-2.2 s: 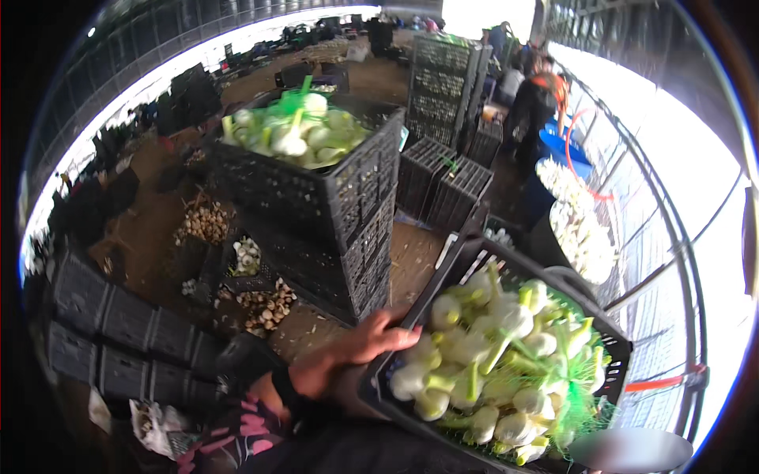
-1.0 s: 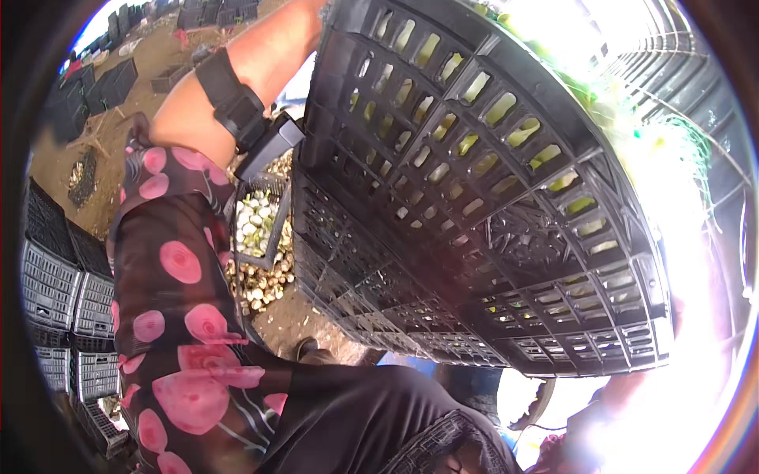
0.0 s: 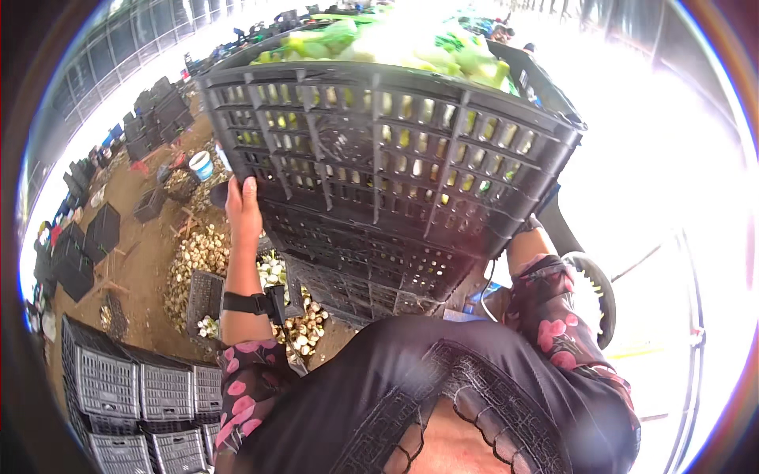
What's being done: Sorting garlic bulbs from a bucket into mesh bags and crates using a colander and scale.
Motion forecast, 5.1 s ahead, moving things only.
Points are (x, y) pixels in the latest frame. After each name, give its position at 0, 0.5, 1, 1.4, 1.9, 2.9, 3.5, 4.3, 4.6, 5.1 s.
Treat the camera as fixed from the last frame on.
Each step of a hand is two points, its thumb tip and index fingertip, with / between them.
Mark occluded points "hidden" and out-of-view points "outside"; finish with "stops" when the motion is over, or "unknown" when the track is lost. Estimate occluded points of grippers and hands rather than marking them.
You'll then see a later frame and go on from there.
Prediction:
black crate full of netted garlic: (389, 133) (389, 132) (384, 143) (340, 113) hidden hidden hidden hidden hidden hidden
black perforated plastic crate: (322, 401) (322, 401) (322, 401) (322, 401) (322, 401) (311, 407) (438, 393) (472, 344) stops
left hand: (248, 178)/(244, 173) (247, 179)/(247, 177) (240, 179)/(238, 178) (230, 186)/(220, 180) (306, 457)/(291, 454) outside outside outside outside outside
right hand: (491, 174)/(498, 161) (494, 180)/(502, 166) (494, 175)/(500, 160) (525, 350)/(516, 354) (543, 346)/(539, 351) (343, 428)/(351, 431) (498, 396)/(496, 396) (517, 367)/(516, 362) (494, 421)/(491, 416) outside/(385, 472)

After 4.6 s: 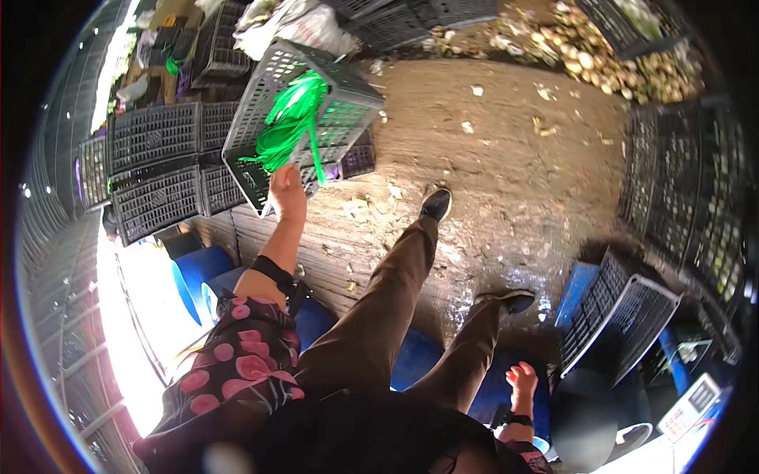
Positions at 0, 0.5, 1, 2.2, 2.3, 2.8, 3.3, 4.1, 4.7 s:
green mesh bag: hidden (288, 111) (363, 173) (570, 433) (568, 420) (580, 386) (628, 355) (629, 361) (612, 365)
left hand: (298, 170)/(297, 168) (317, 124)/(313, 123) (359, 193)/(373, 173) (624, 375)/(630, 356) (583, 381)/(602, 366) (594, 387)/(595, 391) (622, 365)/(619, 363) (629, 354)/(623, 350) (618, 367)/(612, 365)
right hand: (515, 368)/(520, 361) (435, 253)/(437, 248) (397, 221)/(392, 229) (543, 448)/(541, 445) (563, 423)/(561, 422) (587, 369)/(588, 366) (617, 363)/(615, 357) (616, 384)/(614, 380) (609, 365)/(608, 360)

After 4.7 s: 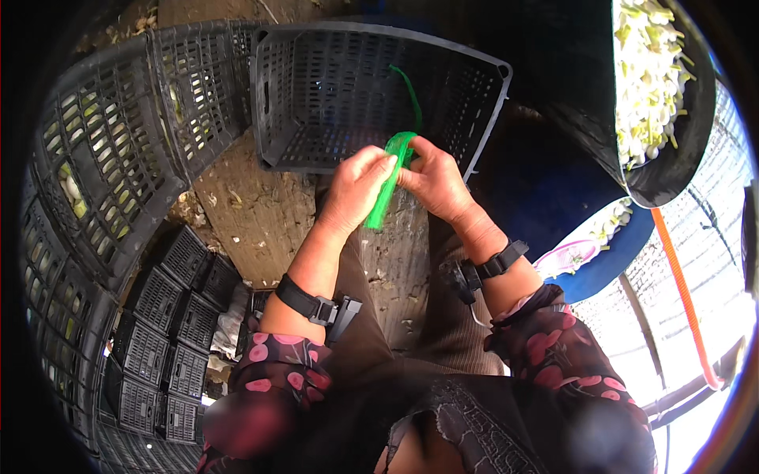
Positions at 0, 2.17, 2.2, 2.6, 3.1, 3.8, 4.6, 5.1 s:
green mesh bag: (395, 160) (368, 151) (366, 155) (395, 100) (375, 112) (377, 63) (383, 82) (386, 59)
left hand: (390, 156)/(393, 163) (234, 128)/(247, 136) (230, 126)/(243, 136) (233, 103)/(236, 80) (226, 90)/(228, 61) (237, 53)/(227, 49) (244, 128)/(233, 100) (264, 126)/(277, 115)
right hand: (390, 173)/(396, 157) (462, 181)/(455, 170) (472, 175)/(461, 172) (542, 124)/(532, 120) (509, 153)/(502, 122) (534, 76)/(523, 62) (513, 106)/(497, 105) (512, 100)/(510, 110)

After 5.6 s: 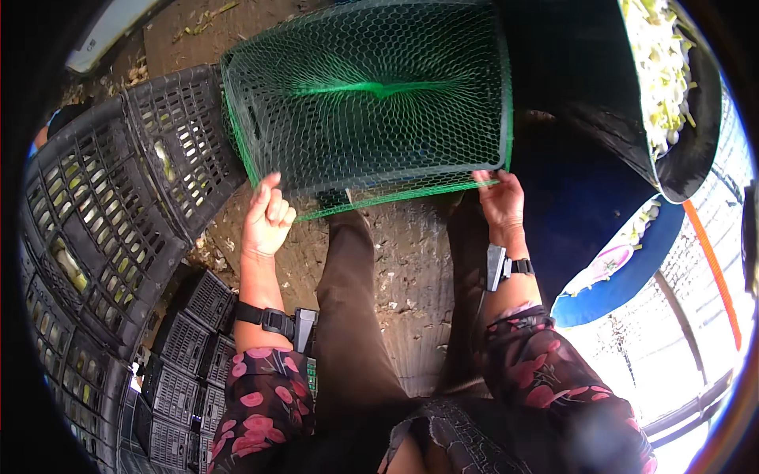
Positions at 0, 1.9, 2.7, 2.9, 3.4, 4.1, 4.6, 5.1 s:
green mesh bag: (374, 101) (356, 109) stops
pink plastic colander: hidden (624, 280) (589, 250) (602, 251) (617, 241) (637, 273) (576, 194) (455, 80)
scoop of white garlic bulbs: hidden hidden hidden (569, 199) (591, 225) (617, 258) (534, 170) (363, 89)
right hand: (503, 169)/(497, 168) (614, 304)/(628, 302) (574, 230)/(568, 225) (580, 245)/(576, 237) (598, 262)/(591, 252) (616, 303)/(606, 280) (569, 242)/(557, 222) (481, 130)/(522, 96)

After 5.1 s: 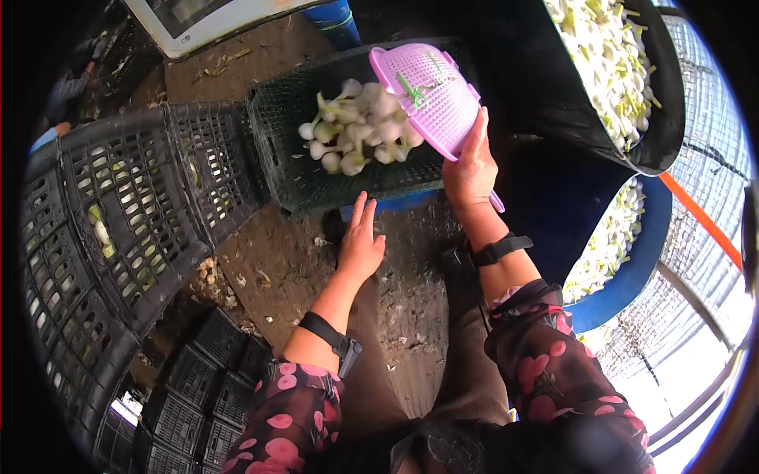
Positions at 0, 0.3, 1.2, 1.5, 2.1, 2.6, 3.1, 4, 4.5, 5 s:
pink plastic colander: (429, 101) (569, 175) (543, 267) (573, 240) (600, 249) (604, 244) (450, 98) (624, 97) (588, 107) (581, 63)
scoop of white garlic bulbs: hidden hidden hidden (582, 222) (603, 248) (610, 240) (387, 122) hidden hidden hidden
left hand: (379, 237)/(373, 203) (434, 210)/(427, 190) (563, 235)/(579, 200) (563, 234)/(581, 199) (517, 259)/(517, 225) (428, 291)/(424, 260) (358, 292)/(352, 269) (559, 49)/(508, 11) (527, 43)/(528, 23) (523, 44)/(524, 24)
right hand: (460, 147)/(488, 109) (566, 237)/(574, 217) (558, 245)/(552, 243) (573, 254)/(566, 250) (586, 278)/(584, 274) (604, 294)/(597, 279) (481, 151)/(509, 115) (638, 112)/(641, 111) (578, 106)/(574, 107) (594, 91)/(585, 88)

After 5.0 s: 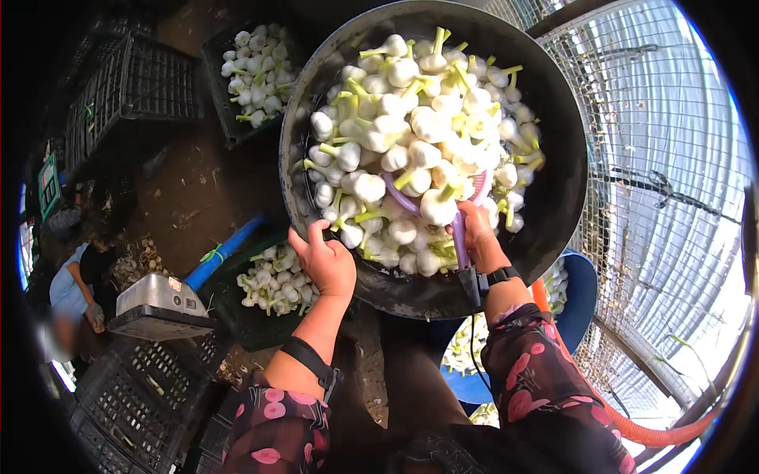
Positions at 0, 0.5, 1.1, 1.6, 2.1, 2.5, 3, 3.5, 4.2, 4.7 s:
pink plastic colander: (441, 172) (462, 166) (322, 292) (288, 274) (522, 195) (454, 226) (440, 179) (434, 166) (399, 270) (295, 279)
scoop of white garlic bulbs: (439, 152) (453, 170) (298, 314) (254, 310) hidden hidden hidden hidden hidden hidden
scoop of white garlic bulbs: hidden hidden hidden hidden hidden hidden (416, 157) (437, 154) (397, 263) (278, 301)
left hand: (328, 242)/(324, 221) (337, 348)/(320, 317) outside/(303, 462) (302, 382)/(291, 360) (330, 274)/(301, 252) (322, 251)/(288, 220) (320, 249)/(284, 218) (339, 263)/(306, 237) (323, 365)/(313, 345) (315, 361)/(305, 343)
right hand: (456, 201)/(449, 198) (479, 214)/(471, 207) (356, 323)/(352, 306) (322, 296)/(312, 271) (532, 228)/(556, 198) (445, 203)/(444, 202) (442, 188)/(436, 190) (457, 203)/(454, 196) (438, 322)/(427, 303) (327, 306)/(321, 280)

